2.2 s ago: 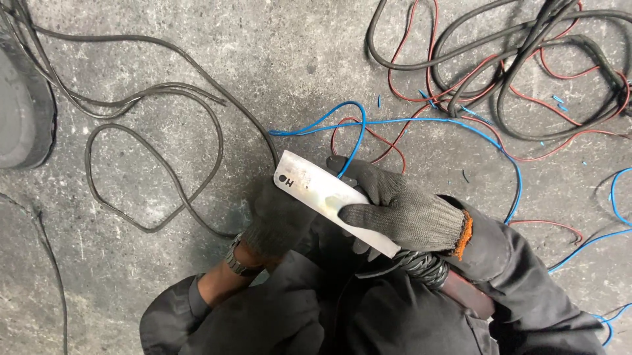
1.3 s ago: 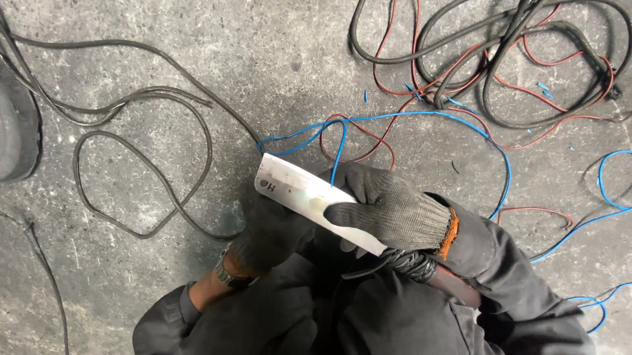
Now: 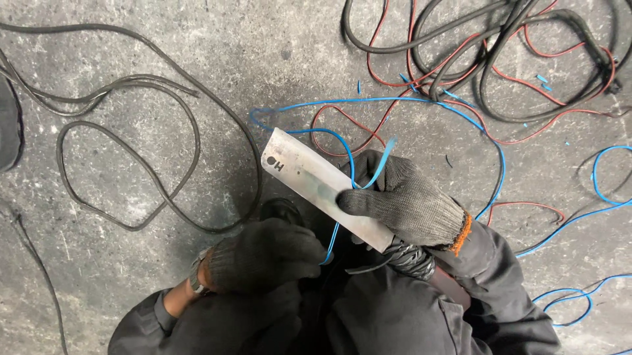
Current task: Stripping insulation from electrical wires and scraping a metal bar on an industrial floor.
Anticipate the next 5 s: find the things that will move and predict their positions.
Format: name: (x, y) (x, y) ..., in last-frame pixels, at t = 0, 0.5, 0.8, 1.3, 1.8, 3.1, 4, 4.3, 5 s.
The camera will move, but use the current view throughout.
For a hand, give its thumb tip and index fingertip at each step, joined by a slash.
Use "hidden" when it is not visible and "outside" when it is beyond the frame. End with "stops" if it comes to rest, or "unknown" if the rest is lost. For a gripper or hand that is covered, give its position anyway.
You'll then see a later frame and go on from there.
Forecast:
steel cleaver with wrapped handle: (332, 193) (331, 185) (333, 193) (325, 208) (355, 190) (338, 206) (331, 203) (330, 202) (330, 197)
long blue insulated wire: (338, 136) (339, 122) (338, 128) (323, 147) (350, 122) (299, 100) (307, 111) (301, 122) (312, 129)
left hand: (302, 277)/(312, 266) (322, 231)/(330, 208) (317, 213)/(325, 198) (313, 239)/(319, 208) (291, 190)/(302, 174) (297, 199)/(301, 179) (297, 209)/(304, 194) (303, 218)/(305, 199) (326, 239)/(327, 226)
right hand: (341, 207)/(361, 196) (340, 196)/(354, 180) (349, 209)/(359, 193) (345, 214)/(352, 198) (364, 196)/(347, 179) (353, 211)/(326, 161) (339, 212)/(332, 205) (339, 208)/(333, 204) (341, 201)/(355, 196)

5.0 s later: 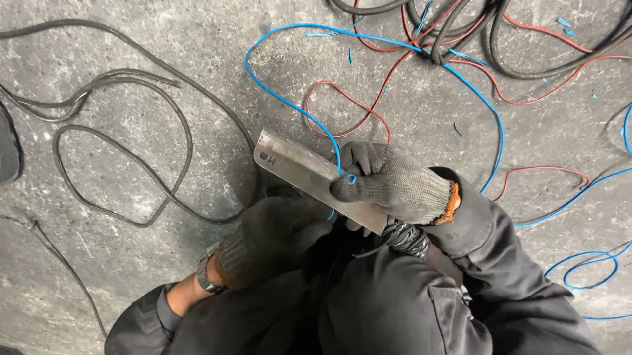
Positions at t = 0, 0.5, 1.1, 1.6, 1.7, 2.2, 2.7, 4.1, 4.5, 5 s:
steel cleaver with wrapped handle: (326, 185) (345, 171) (329, 177) (335, 184) (340, 187) (341, 187) (389, 144) (321, 192) stops
long blue insulated wire: (301, 111) (358, 89) (347, 94) (344, 103) (349, 105) (349, 108) (344, 176) (328, 105) (320, 112) (321, 128)
left hand: (326, 230)/(326, 216) (313, 271)/(316, 262) (319, 210)/(340, 188) (320, 202)/(327, 184) (318, 207)/(323, 190) (319, 205)/(319, 179) (328, 245)/(342, 237) (299, 205)/(307, 194) (303, 211)/(313, 195) (324, 237)/(328, 212)
right hand: (337, 190)/(353, 182) (353, 182)/(377, 174) (340, 197)/(339, 185) (436, 229)/(449, 174) (436, 222)/(449, 172) (370, 203)/(369, 170) (402, 160)/(391, 148) (330, 201)/(353, 185) (333, 197)/(356, 181) (337, 202)/(352, 186)

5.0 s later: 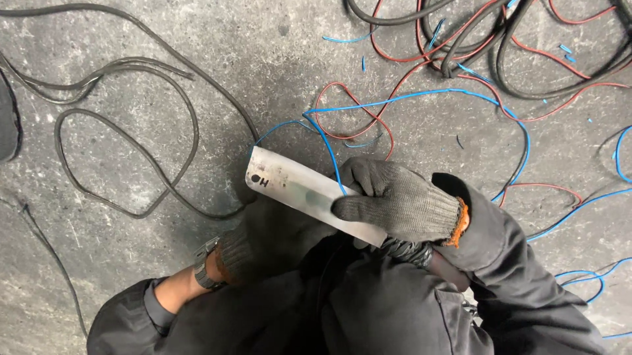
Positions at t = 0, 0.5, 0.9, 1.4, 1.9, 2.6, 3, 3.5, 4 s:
steel cleaver with wrapped handle: (322, 199) (340, 180) (289, 208) (289, 202) (324, 166) (289, 201) (288, 202) (280, 210) (288, 203)
long blue insulated wire: (325, 138) (283, 112) (316, 116) (307, 121) (310, 112) (301, 121) (300, 133) (303, 143) (308, 135)
left hand: (320, 245)/(326, 221) (276, 189)/(285, 175) (274, 209)/(277, 191) (284, 211)/(282, 195) (283, 198)/(283, 183) (286, 210)/(285, 191) (289, 217)/(283, 199) (282, 237)/(277, 205) (310, 231)/(308, 202)
right hand: (337, 213)/(352, 198) (357, 182)/(333, 158) (297, 224)/(288, 160) (304, 219)/(316, 203) (331, 172)/(315, 151) (299, 215)/(306, 199) (300, 216)/(316, 206) (295, 221)/(329, 215) (302, 212)/(334, 198)

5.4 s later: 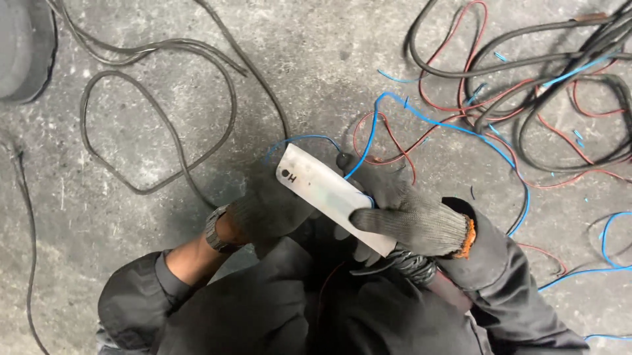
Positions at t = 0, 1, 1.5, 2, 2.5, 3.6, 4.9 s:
steel cleaver with wrapped handle: (341, 202) (333, 209) (337, 205) (400, 178) (330, 211) (327, 207) (377, 185)
long blue insulated wire: (374, 123) (346, 140) (349, 151) (315, 144) (354, 133) (355, 132) (324, 130)
left hand: (311, 200)/(316, 185) (326, 222)/(327, 205) (322, 234)/(334, 217) (313, 206)/(317, 196) (302, 201)/(304, 195) (310, 215)/(319, 199) (321, 195)/(331, 171)
right hand: (352, 224)/(334, 177) (347, 224)/(354, 214) (352, 219)/(354, 204) (410, 185)/(392, 173) (352, 238)/(343, 178) (370, 226)/(375, 202) (398, 201)/(381, 174)

